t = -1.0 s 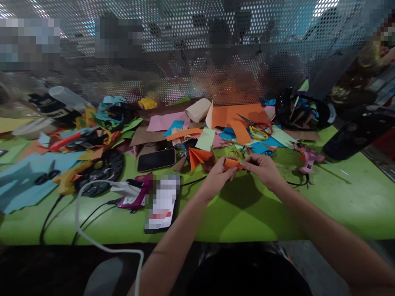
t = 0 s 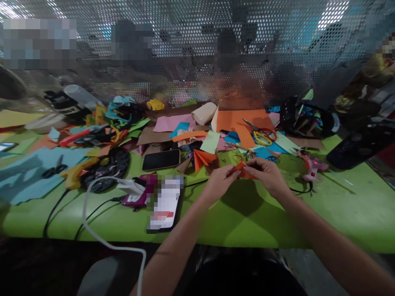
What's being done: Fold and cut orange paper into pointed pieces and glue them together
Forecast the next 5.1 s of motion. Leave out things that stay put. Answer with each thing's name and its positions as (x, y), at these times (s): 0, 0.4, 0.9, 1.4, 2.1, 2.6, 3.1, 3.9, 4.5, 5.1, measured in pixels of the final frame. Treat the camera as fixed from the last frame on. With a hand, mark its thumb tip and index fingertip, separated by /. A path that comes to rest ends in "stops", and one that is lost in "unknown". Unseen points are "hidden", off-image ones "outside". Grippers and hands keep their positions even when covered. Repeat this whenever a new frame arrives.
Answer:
folded orange paper piece: (243, 170) (246, 174) (241, 167) (237, 163) (241, 155) (242, 154) (238, 159) (242, 161) (248, 168) (249, 167)
folded orange paper piece: (203, 160) (203, 160) (203, 160) (203, 160) (203, 160) (205, 166) (215, 162) (235, 159) (247, 169) (247, 168)
left hand: (240, 172)/(236, 180) (238, 168)/(233, 178) (231, 162)/(228, 172) (231, 162)/(228, 170) (202, 150)/(205, 148) (196, 157)/(195, 150) (211, 152)/(210, 149) (235, 155)/(237, 151) (244, 167)/(253, 159) (246, 166)/(250, 155)
right hand: (243, 169)/(244, 168) (246, 166)/(248, 168) (243, 167)/(247, 171) (242, 168)/(247, 175) (251, 162)/(253, 165) (252, 162)/(255, 166) (249, 166)/(251, 169) (250, 169)/(250, 163) (252, 164)/(256, 157) (251, 162)/(256, 156)

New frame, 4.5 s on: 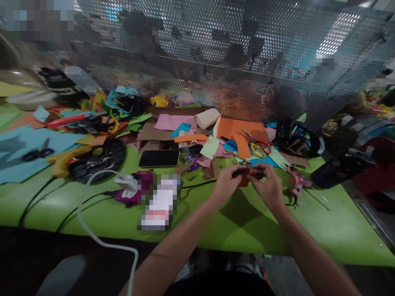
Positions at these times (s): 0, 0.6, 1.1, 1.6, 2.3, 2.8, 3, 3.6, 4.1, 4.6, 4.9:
folded orange paper piece: (244, 178) (245, 177) (241, 176) (245, 174) (248, 174) (249, 175) (250, 175) (250, 177) (244, 167) stops
folded orange paper piece: (243, 178) (244, 177) (240, 177) (245, 175) (248, 174) (249, 175) (250, 176) (250, 178) (244, 168) stops
left hand: (241, 176)/(250, 170) (243, 176)/(248, 166) (240, 167)/(240, 162) (240, 165)/(239, 164) (240, 164)/(239, 167) (238, 164)/(235, 169) (238, 165)/(238, 170) (242, 172)/(239, 180) (238, 167)/(232, 177) stops
right hand: (248, 174)/(253, 168) (248, 173)/(253, 168) (247, 174)/(246, 172) (248, 173)/(249, 169) (251, 171)/(252, 168) (253, 171)/(254, 167) (252, 171)/(252, 168) (249, 172)/(248, 171) (251, 169)/(251, 176) (250, 172)/(249, 174) (252, 170)/(254, 175)

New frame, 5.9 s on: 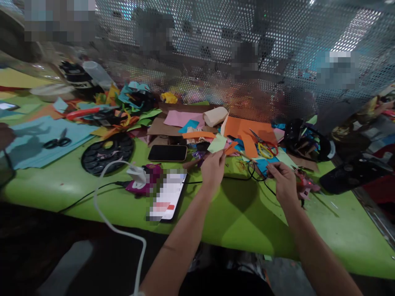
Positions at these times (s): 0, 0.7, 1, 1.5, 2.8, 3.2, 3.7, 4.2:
folded orange paper piece: (231, 149) (251, 164) (248, 163) (246, 175) (229, 197) (230, 198) (230, 195) (226, 192)
folded orange paper piece: (231, 150) (251, 165) (248, 165) (246, 175) (232, 169) stops
red pencil: hidden hidden hidden hidden hidden (239, 141) (235, 193) (233, 198)
left hand: (224, 155)/(226, 156) (246, 165)/(244, 175) (240, 161)/(241, 159) (244, 167)/(244, 167) (226, 204)/(227, 199) (226, 207)/(229, 202) (222, 205)/(226, 204) (223, 206)/(228, 202)
right hand: (268, 164)/(269, 168) (256, 170)/(257, 166) (257, 170)/(260, 170) (255, 173)/(254, 172) (246, 154)/(246, 154) (253, 149)/(252, 148) (239, 196)/(237, 196) (238, 203)/(231, 198)

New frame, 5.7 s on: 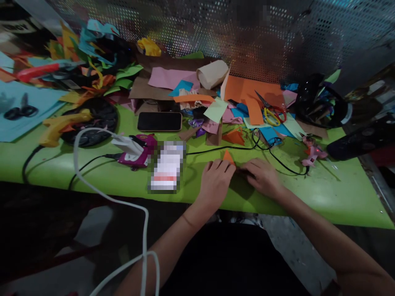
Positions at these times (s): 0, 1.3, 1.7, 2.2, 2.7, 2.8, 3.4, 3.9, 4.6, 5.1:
red pencil: (239, 168) (238, 171) (237, 170) (235, 169) (234, 171) (234, 171) (234, 167) (234, 165) (231, 166) (232, 162)
left hand: (230, 171)/(233, 170) (229, 172)/(230, 173) (229, 171)/(230, 173) (226, 173)/(231, 171) (223, 181)/(232, 172) (224, 183)/(232, 173) (229, 180)/(234, 169) (228, 179)/(233, 165) (223, 178)/(226, 163) (227, 177)/(231, 163)
right hand: (246, 172)/(240, 172) (245, 174)/(238, 173) (245, 176)/(238, 173) (241, 174)/(238, 173) (237, 171)/(239, 173) (237, 171)/(238, 173) (241, 171)/(237, 168) (241, 175)/(233, 167) (241, 174)/(234, 167) (240, 172)/(235, 163)

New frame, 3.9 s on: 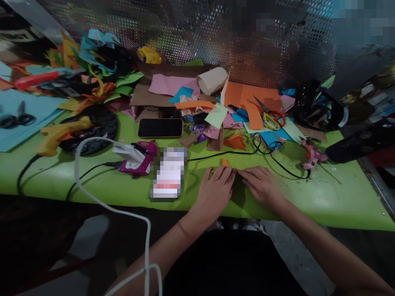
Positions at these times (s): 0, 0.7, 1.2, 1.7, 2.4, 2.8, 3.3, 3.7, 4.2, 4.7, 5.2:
left hand: (231, 184)/(236, 170) (226, 184)/(229, 169) (230, 182)/(233, 168) (229, 178)/(232, 163) (227, 175)/(230, 161) (229, 175)/(230, 160) stops
right hand: (244, 180)/(236, 172) (244, 179)/(237, 172) (242, 177)/(237, 168) (241, 174)/(234, 166) (238, 173)/(233, 161) (237, 176)/(232, 162) stops

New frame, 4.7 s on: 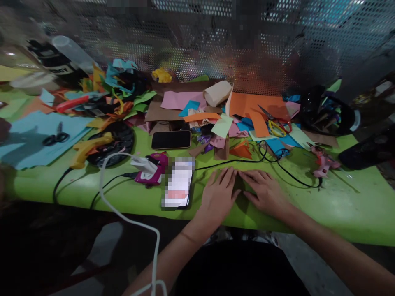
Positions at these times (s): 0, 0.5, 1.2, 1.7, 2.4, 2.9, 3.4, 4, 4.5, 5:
folded orange paper piece: hidden hidden hidden hidden hidden hidden (238, 162) (240, 165) (241, 132) (238, 132)
red pencil: hidden hidden hidden hidden hidden hidden (246, 170) (242, 178) stops
left hand: (238, 184)/(237, 168) (238, 183)/(237, 168) (237, 184)/(237, 168) (237, 184)/(237, 169) (236, 182)/(237, 168) (237, 181)/(238, 165) (230, 170)/(236, 153) (233, 163)/(234, 160) (239, 139)/(235, 130) (238, 147)/(238, 145)
right hand: (243, 187)/(238, 170) (243, 185)/(238, 168) (243, 187)/(237, 170) (243, 185)/(237, 169) (243, 185)/(237, 169) (245, 177)/(240, 163) (253, 175)/(248, 169) (258, 179)/(253, 179) stops

